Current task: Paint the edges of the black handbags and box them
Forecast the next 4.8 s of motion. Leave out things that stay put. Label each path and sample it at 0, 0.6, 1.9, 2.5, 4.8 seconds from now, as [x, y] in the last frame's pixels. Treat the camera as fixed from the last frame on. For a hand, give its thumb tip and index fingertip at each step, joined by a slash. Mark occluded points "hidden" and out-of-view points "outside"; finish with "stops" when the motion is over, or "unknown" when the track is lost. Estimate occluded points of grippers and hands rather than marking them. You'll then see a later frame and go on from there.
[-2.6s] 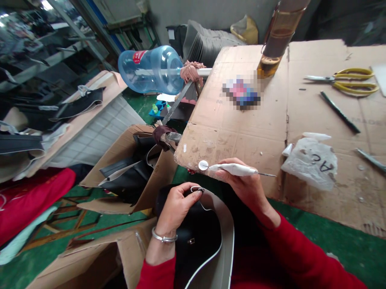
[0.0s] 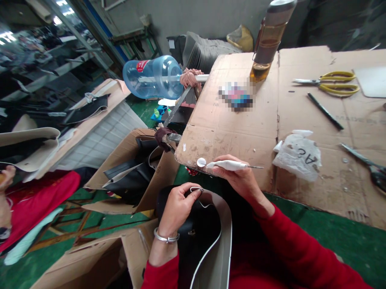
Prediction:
white wrapped edge-paint applicator: [230, 165] [231, 164] [229, 176] [230, 174] [160, 228]
black handbag with beige lining: [204, 239] [203, 238] [208, 242] [211, 245] outside
left hand: [200, 190]/[204, 191] [196, 189]/[196, 190] [201, 189]/[201, 189] [202, 190]/[204, 192] outside
right hand: [213, 169]/[214, 166] [213, 167]/[214, 166] [213, 189]/[212, 183] [215, 186]/[214, 184] [145, 245]/[143, 230]

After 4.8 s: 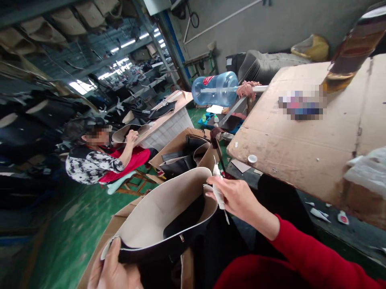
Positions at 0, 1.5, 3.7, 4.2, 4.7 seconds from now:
white wrapped edge-paint applicator: [218, 189] [215, 190] hidden hidden [277, 173]
black handbag with beige lining: [169, 221] [188, 230] hidden [222, 198] [242, 204]
left hand: [122, 239]/[115, 238] [131, 213]/[139, 200] unknown
right hand: [208, 194]/[206, 185] [210, 197]/[204, 194] unknown

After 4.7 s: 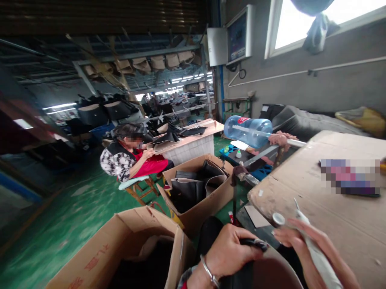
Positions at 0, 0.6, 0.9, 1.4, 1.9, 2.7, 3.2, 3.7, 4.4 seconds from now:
white wrapped edge-paint applicator: [317, 253] [334, 235] [327, 236] [330, 236] [337, 238] [336, 236] [346, 238] [330, 236] [334, 237]
black handbag with beige lining: [262, 271] [274, 280] [273, 284] [277, 285] outside outside outside [276, 288] [273, 287]
left hand: [265, 262]/[268, 260] [274, 232]/[271, 232] [274, 229]/[270, 230] [280, 231]/[275, 230] [288, 238]/[281, 237] [290, 243]/[286, 245] [281, 230]/[273, 231] [278, 228]/[267, 230] [275, 224]/[266, 224]
right hand: [289, 241]/[287, 224] [305, 221]/[303, 223] [302, 223]/[299, 225] [305, 223]/[300, 223] [312, 227]/[308, 233] [313, 227]/[306, 236] [321, 224]/[313, 229] [304, 222]/[299, 223] [306, 224]/[301, 224]

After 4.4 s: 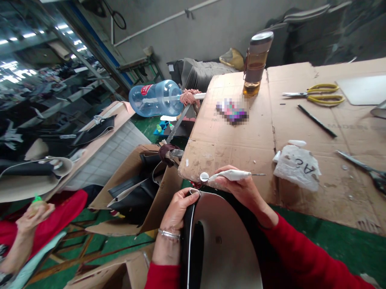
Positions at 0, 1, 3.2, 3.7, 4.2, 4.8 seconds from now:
white wrapped edge-paint applicator: [233, 175] [231, 176] hidden hidden [166, 236] [119, 259]
black handbag with beige lining: [217, 242] [222, 246] [152, 247] [145, 181] stops
left hand: [201, 194]/[198, 196] [206, 195]/[202, 196] outside [80, 230]/[74, 233] outside outside
right hand: [217, 179]/[216, 179] [217, 184]/[217, 188] unknown

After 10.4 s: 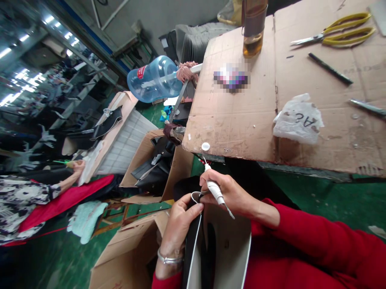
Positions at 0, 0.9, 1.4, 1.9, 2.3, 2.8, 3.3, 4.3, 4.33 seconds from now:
white wrapped edge-paint applicator: [215, 191] [234, 162] [228, 139] [224, 142] [224, 139] [232, 135] [231, 138] [234, 135] [234, 135]
black handbag with beige lining: [214, 245] [221, 217] [215, 193] [215, 187] [216, 189] [220, 195] [226, 200] stops
left hand: [204, 202]/[204, 195] [207, 184]/[206, 184] [204, 164]/[203, 168] [205, 159]/[206, 162] [208, 161]/[209, 164] [214, 165]/[215, 167] [218, 168]/[219, 171] [213, 168]/[211, 172] [211, 167]/[210, 171]
right hand: [200, 199]/[204, 189] [217, 162]/[210, 151] [214, 143]/[214, 144] [211, 146]/[210, 145] [212, 144]/[211, 145] [223, 142]/[221, 145] [222, 146]/[223, 153] [222, 141]/[223, 148] [222, 140]/[222, 145]

